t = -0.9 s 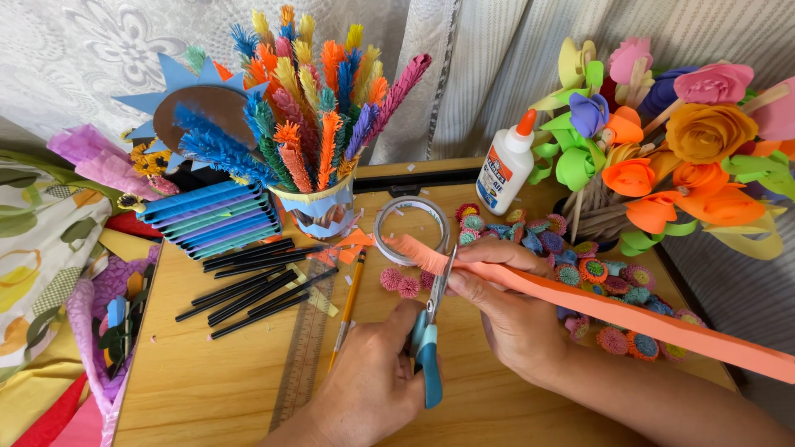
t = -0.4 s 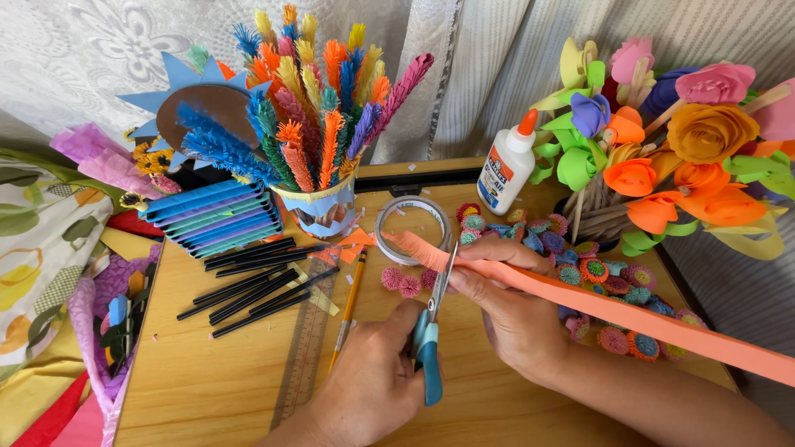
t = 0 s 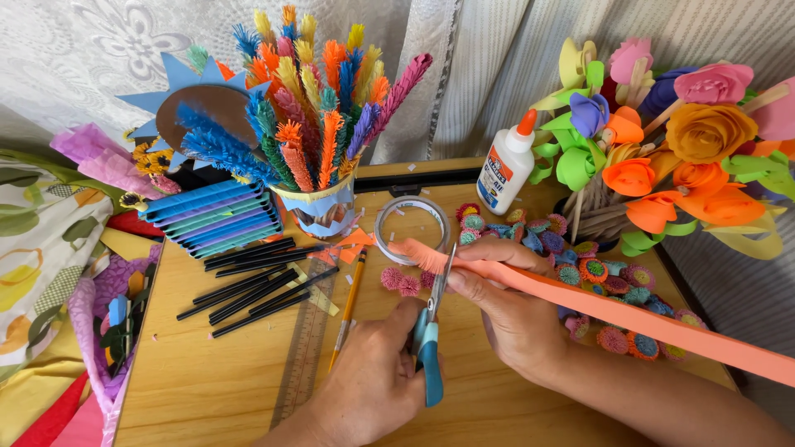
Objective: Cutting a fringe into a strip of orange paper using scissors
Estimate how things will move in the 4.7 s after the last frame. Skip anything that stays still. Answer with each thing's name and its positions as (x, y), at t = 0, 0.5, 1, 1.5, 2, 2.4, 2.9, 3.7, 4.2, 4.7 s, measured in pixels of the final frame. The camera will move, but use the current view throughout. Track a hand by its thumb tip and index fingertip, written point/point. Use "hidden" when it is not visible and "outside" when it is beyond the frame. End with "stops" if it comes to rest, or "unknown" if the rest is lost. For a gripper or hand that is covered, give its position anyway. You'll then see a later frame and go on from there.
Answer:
left hand: (426, 367)/(423, 341) (410, 364)/(420, 330) stops

